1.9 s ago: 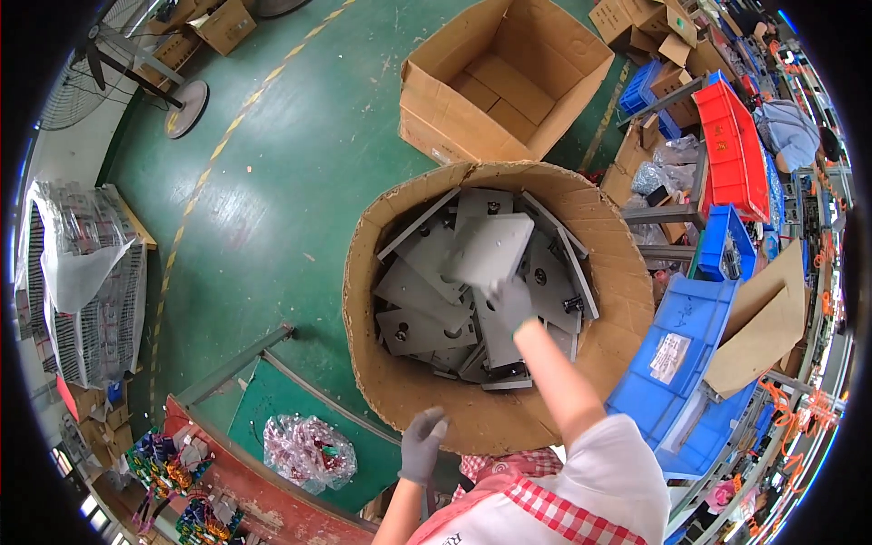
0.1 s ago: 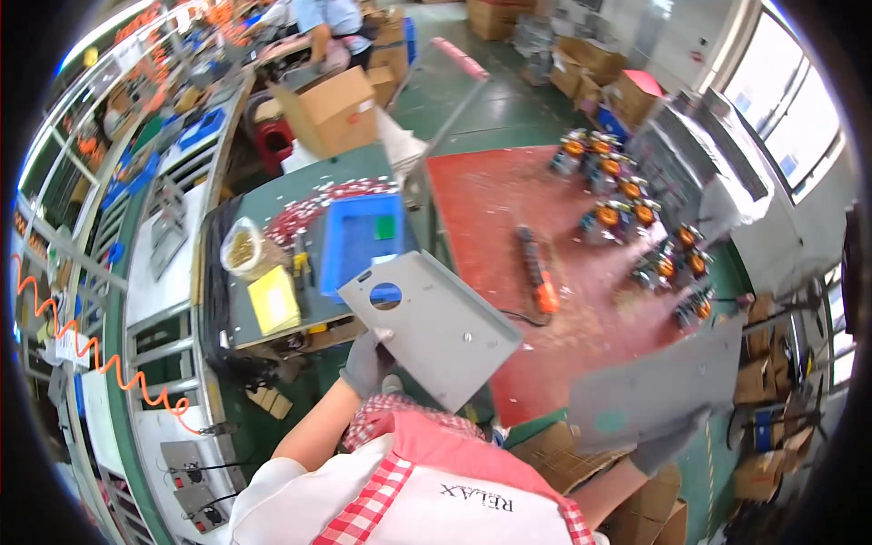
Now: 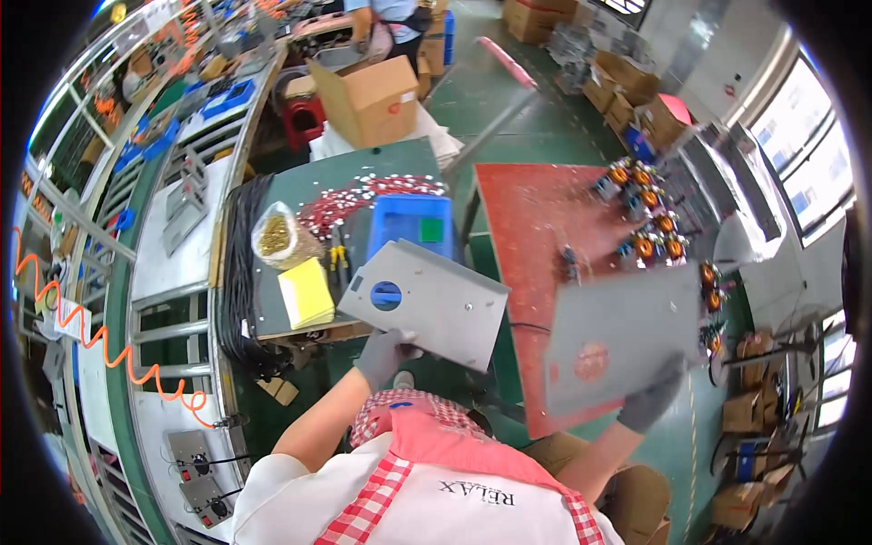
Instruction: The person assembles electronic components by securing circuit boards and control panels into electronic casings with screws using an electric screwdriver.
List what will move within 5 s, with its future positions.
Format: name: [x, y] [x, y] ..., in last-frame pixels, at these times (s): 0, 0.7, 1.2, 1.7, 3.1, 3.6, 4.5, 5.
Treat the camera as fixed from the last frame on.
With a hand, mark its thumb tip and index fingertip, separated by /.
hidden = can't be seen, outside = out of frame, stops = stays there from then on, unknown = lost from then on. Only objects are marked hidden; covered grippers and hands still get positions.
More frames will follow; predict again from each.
gray metal plate with round hole: [426, 304] [397, 285] [398, 269] stops
gray metal plate with round hole: [621, 338] [407, 218] stops
yellow insulation sheet: [307, 293] [307, 293] [304, 293] [304, 295] [423, 225] stops
left hand: [408, 332]/[414, 319] [384, 303]/[390, 316] [333, 320]/[313, 292] [332, 323]/[317, 302] [392, 221]/[387, 223] [391, 219]/[384, 221] [330, 317]/[308, 290] [298, 304]/[293, 294]
right hand: [676, 362]/[671, 344] [435, 238]/[436, 243] [411, 249]/[421, 241] [407, 249]/[417, 242] [447, 210]/[449, 204] [447, 214]/[451, 211] [500, 232]/[496, 232] [485, 224]/[481, 225]

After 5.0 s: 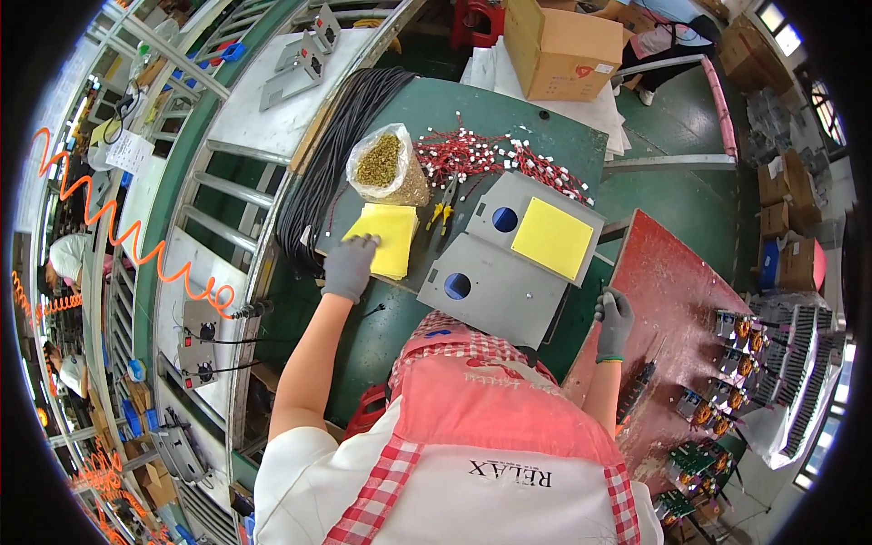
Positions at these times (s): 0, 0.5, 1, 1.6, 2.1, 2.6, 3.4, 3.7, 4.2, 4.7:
yellow insulation sheet: [380, 240] [503, 300] [508, 304] stops
green circuit board with coil and wires: [696, 407] [696, 407] [696, 407] [696, 407] [696, 407] [692, 426] [532, 295] [499, 283] [554, 242] [551, 238]
left hand: [371, 260]/[371, 243] [475, 278]/[470, 271] [477, 277]/[474, 271] [475, 276]/[471, 271] [457, 255]/[457, 248] [434, 257]/[438, 252] [511, 244]/[512, 242] [431, 224]/[439, 214] [491, 221]/[492, 221] [502, 238]/[497, 249]
right hand: [608, 296]/[603, 291] [541, 314]/[542, 307] [544, 311]/[549, 309] [541, 310]/[546, 308] [581, 331]/[578, 326] [726, 426]/[737, 419] [538, 294]/[543, 254] [527, 299]/[519, 249] [565, 281]/[591, 231] [561, 273]/[579, 223]

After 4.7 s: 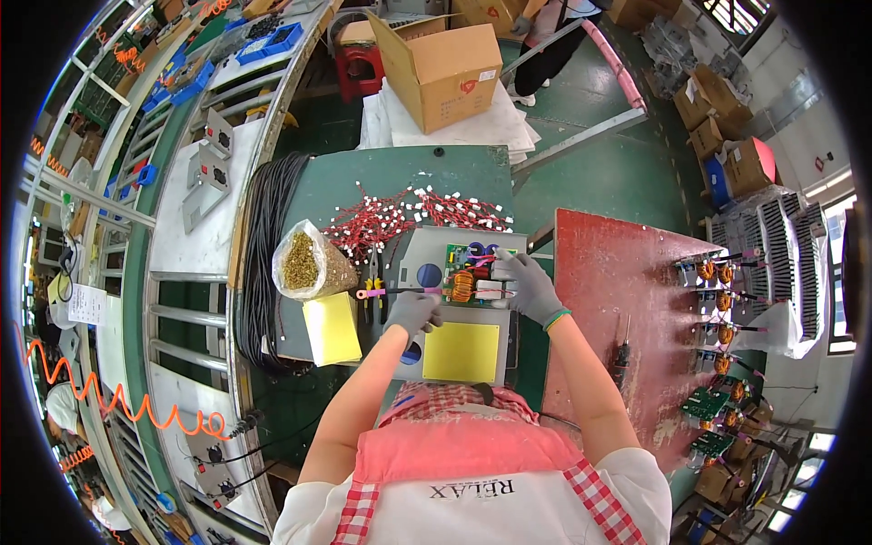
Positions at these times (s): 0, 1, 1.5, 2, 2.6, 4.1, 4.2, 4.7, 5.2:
green circuit board with coil and wires: [695, 271] [695, 271] [695, 271] [691, 272] [675, 301] [464, 348] stops
left hand: [432, 293]/[432, 304] [448, 254]/[434, 259] [447, 250]/[435, 255] [397, 246]/[392, 248] [483, 337]/[488, 314] [394, 364]/[401, 366] [395, 362]/[402, 365] [426, 338]/[416, 333] [431, 332]/[422, 325]
right hand: [498, 305]/[497, 253] [493, 302]/[509, 267] [497, 301]/[513, 268] [713, 253]/[722, 263] [748, 277]/[740, 275] [479, 385]/[496, 342] [479, 384]/[497, 342] [480, 384]/[500, 341] [482, 380]/[498, 350]

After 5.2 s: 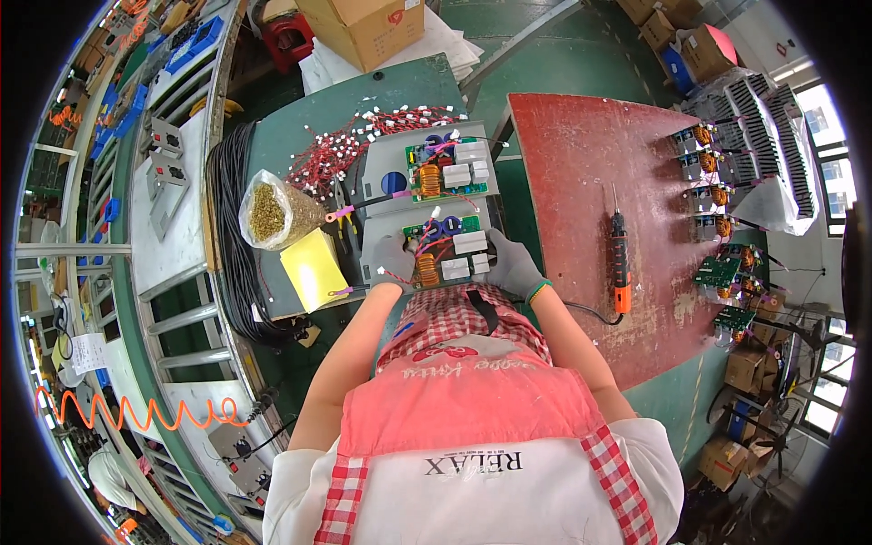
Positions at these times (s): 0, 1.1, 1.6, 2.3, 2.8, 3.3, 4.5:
orange electric screwdriver: [620, 263] [626, 250] [697, 239] outside [408, 480] [509, 283] [416, 177]
left hand: [412, 241]/[401, 238] [295, 215]/[287, 201] [280, 205]/[280, 202] [256, 195]/[258, 203] [369, 247]/[383, 255] [369, 211]/[390, 204] [423, 246]/[412, 239]
right hand: [476, 275]/[484, 240] [635, 255]/[627, 242] [706, 248]/[701, 229] [680, 527]/[784, 477] [552, 420]/[581, 312] [605, 263]/[607, 157] [407, 191]/[415, 159]

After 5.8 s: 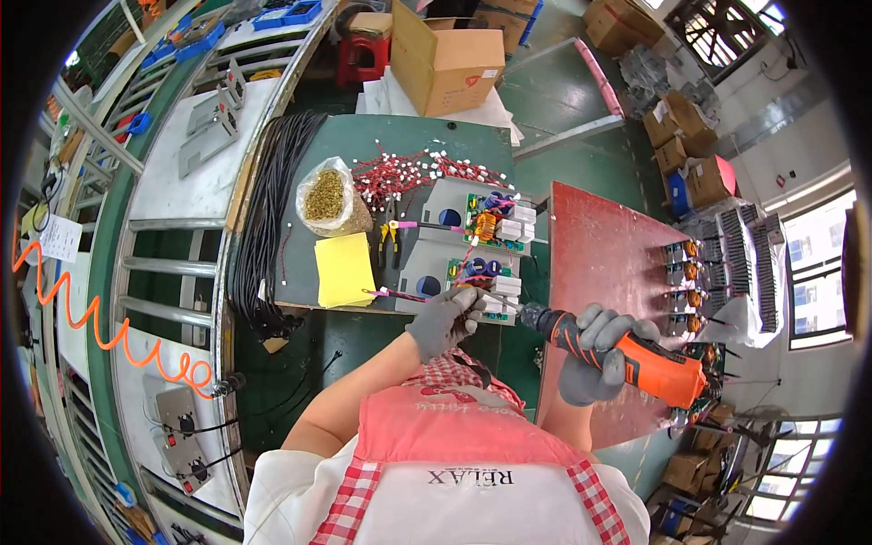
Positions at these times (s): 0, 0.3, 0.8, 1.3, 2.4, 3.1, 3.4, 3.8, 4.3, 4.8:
orange electric screwdriver: [616, 354] [615, 380] [643, 368] [660, 355] [585, 324] [548, 313] [566, 309] [605, 365] [563, 376] [550, 359]
left hand: [470, 290]/[481, 292] [479, 304]/[488, 307] [499, 299]/[506, 310] [515, 303]/[520, 314] [486, 318]/[488, 323] [489, 315]/[492, 322] [485, 327]/[488, 329] [464, 320]/[473, 329] [435, 321]/[446, 338] [431, 322]/[434, 338]
right hand: [609, 351]/[645, 315] [603, 380]/[643, 349] [631, 370]/[665, 339] [654, 359]/[676, 327] [566, 317]/[581, 298] [520, 318]/[528, 300] [537, 317]/[547, 294] [582, 369]/[608, 335] [544, 381]/[570, 344] [532, 361]/[556, 322]

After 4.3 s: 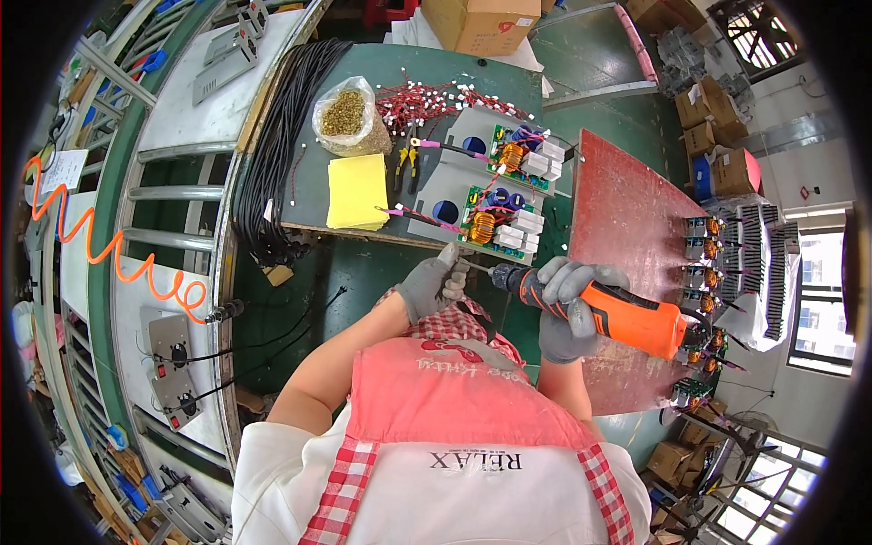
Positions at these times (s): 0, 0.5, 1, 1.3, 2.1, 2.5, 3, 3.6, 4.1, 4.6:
orange electric screwdriver: [594, 304] [580, 283] [532, 236] [531, 230] [518, 212] [461, 236] [630, 259] [662, 277] [662, 260] [657, 252]
left hand: [449, 245]/[460, 266] [445, 247]/[446, 265] [449, 250]/[451, 266] [441, 238]/[447, 244] [444, 247]/[451, 248] [445, 245]/[449, 248] [472, 245]/[481, 253] [504, 204]/[510, 219] [515, 198]/[523, 212] [515, 201]/[526, 213]
right hand: [571, 309]/[604, 266] [560, 284]/[589, 242] [495, 233]/[511, 207] [492, 229]/[508, 203] [475, 218]/[483, 201] [441, 239]/[444, 213] [610, 253]/[641, 225] [647, 275]/[680, 252] [645, 265]/[676, 235] [642, 245]/[669, 221]

